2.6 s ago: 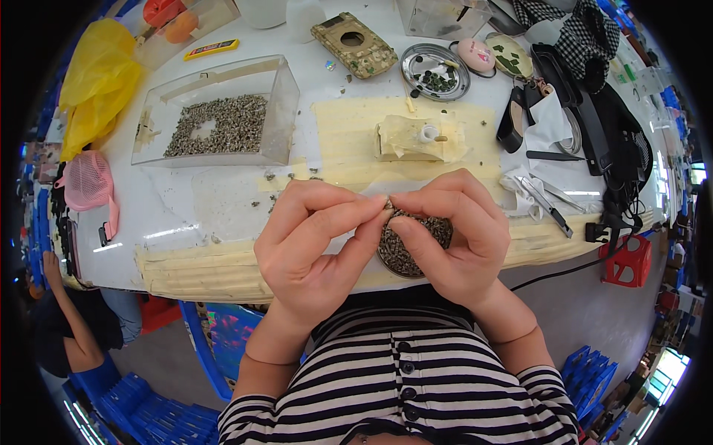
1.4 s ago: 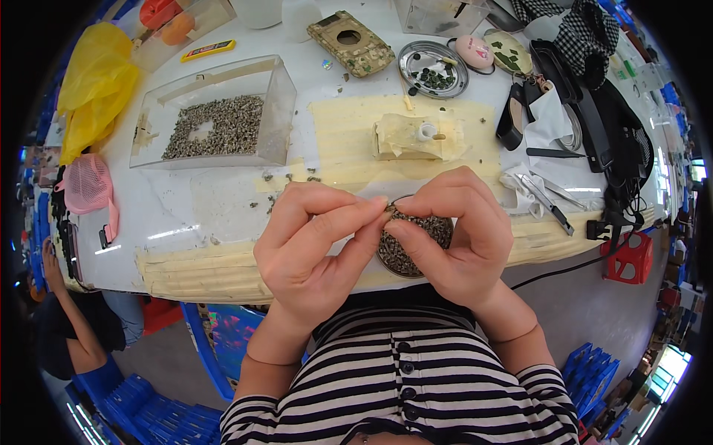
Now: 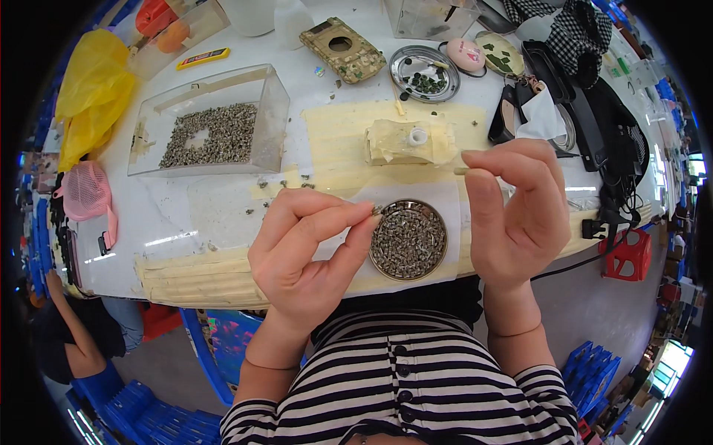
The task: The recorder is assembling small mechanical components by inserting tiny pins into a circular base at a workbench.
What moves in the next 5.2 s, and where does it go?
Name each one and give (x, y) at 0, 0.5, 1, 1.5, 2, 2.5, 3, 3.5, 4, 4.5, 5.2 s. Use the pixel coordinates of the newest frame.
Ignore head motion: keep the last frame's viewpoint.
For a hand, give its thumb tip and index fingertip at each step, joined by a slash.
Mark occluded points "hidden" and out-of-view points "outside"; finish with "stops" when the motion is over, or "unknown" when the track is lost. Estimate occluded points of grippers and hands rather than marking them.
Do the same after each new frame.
needle applicator with tan handle: (458, 171) (432, 199) (432, 193) (468, 145) (432, 135) stops
right hand: (455, 168)/(470, 159) (425, 191)/(439, 185) (429, 184)/(444, 183) (466, 140)/(480, 144) (396, 218)/(403, 195) (382, 236)/(381, 207) (381, 235)/(384, 214) (374, 239)/(386, 215) (375, 240)/(378, 213) (379, 236)/(384, 209) (375, 237)/(383, 208)

